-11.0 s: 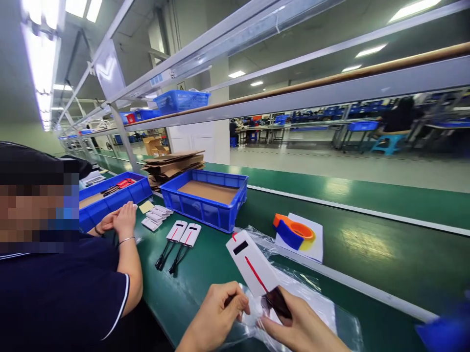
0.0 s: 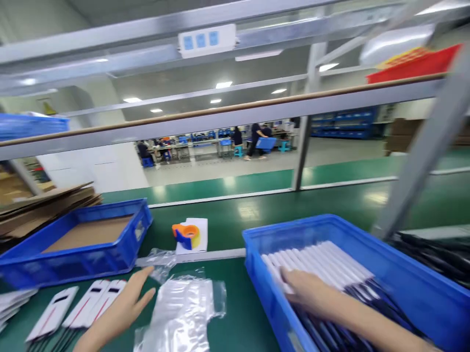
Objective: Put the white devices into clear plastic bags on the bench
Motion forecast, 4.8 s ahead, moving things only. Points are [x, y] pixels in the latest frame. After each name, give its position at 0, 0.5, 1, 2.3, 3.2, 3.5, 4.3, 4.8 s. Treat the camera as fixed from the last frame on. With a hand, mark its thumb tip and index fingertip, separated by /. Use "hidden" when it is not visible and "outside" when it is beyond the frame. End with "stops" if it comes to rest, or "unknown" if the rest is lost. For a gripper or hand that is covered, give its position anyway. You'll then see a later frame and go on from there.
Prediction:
white device with red stripe and black cables: [107, 301] [114, 306] [54, 341] [156, 270] [171, 250] [172, 249] [157, 281] [148, 272]
clear plastic bag: hidden hidden hidden hidden [174, 333] [165, 340] outside outside
left hand: [154, 290]/[157, 275] [116, 319]/[112, 305] [27, 348]/[81, 319] [145, 325]/[150, 332] [166, 316]/[171, 319] [155, 320]/[165, 320] [130, 311]/[133, 330] [121, 320]/[111, 347]
right hand: [286, 287]/[281, 281] [139, 290]/[150, 281] [82, 350]/outside [159, 279]/[173, 312] [178, 264]/[182, 300] [175, 267]/[184, 298] [153, 297]/[155, 309] [142, 294]/[151, 306]

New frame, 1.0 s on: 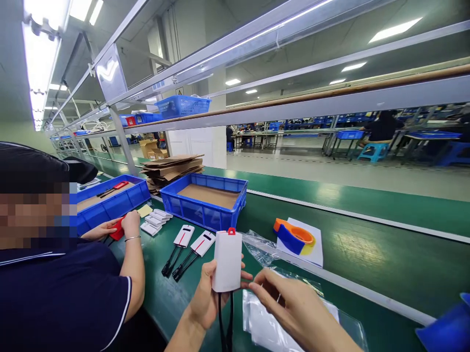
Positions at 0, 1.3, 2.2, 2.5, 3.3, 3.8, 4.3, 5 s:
white device with red stripe and black cables: [228, 261] [342, 263] [385, 254] [381, 253] [274, 261] [288, 252] [281, 253] [289, 254]
clear plastic bag: hidden hidden [292, 321] [296, 324] [262, 317] [248, 306] [266, 300] [267, 313]
left hand: [215, 254]/[241, 258] [270, 294]/[275, 303] [282, 300]/[285, 305] [283, 298]/[291, 305] [262, 274]/[257, 289] [260, 278]/[253, 292] [262, 283]/[260, 293] [263, 296]/[256, 304]
right hand: [250, 283]/[257, 299] [357, 280]/[364, 325] [408, 284]/[409, 330] [403, 284]/[395, 325] [268, 273]/[269, 285] [287, 270]/[283, 284] [268, 282]/[277, 295] [275, 284]/[285, 295]

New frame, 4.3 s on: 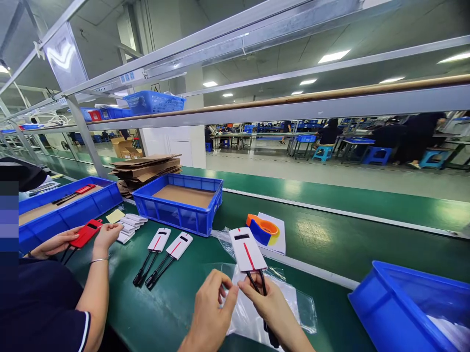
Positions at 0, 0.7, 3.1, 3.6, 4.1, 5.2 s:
white device with red stripe and black cables: [247, 249] [253, 249] hidden [264, 311] [260, 312] [180, 264]
clear plastic bag: [235, 296] [235, 309] [243, 310] [245, 313] [252, 313] [183, 266]
left hand: [231, 280]/[230, 290] [232, 292]/[226, 302] [203, 269]/[204, 291] [204, 272]/[207, 291] [231, 320]/[232, 276] [172, 262]/[196, 251]

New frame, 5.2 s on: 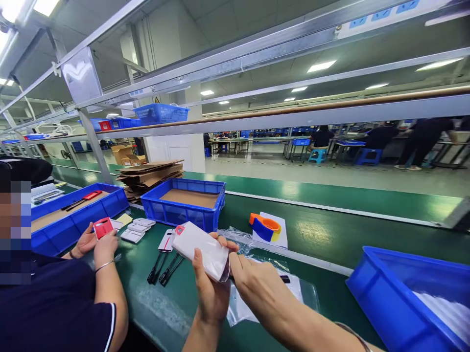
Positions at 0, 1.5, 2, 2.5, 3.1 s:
white device with red stripe and black cables: [201, 250] outside outside outside [423, 319]
clear plastic bag: [203, 252] outside outside outside [423, 319]
left hand: [196, 245]/[214, 238] outside/[467, 295] unknown

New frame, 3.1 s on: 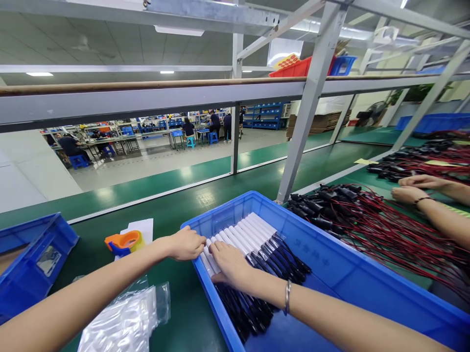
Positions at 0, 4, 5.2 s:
white device with red stripe and black cables: hidden outside [52, 301]
left hand: [203, 246]/[200, 256] outside outside

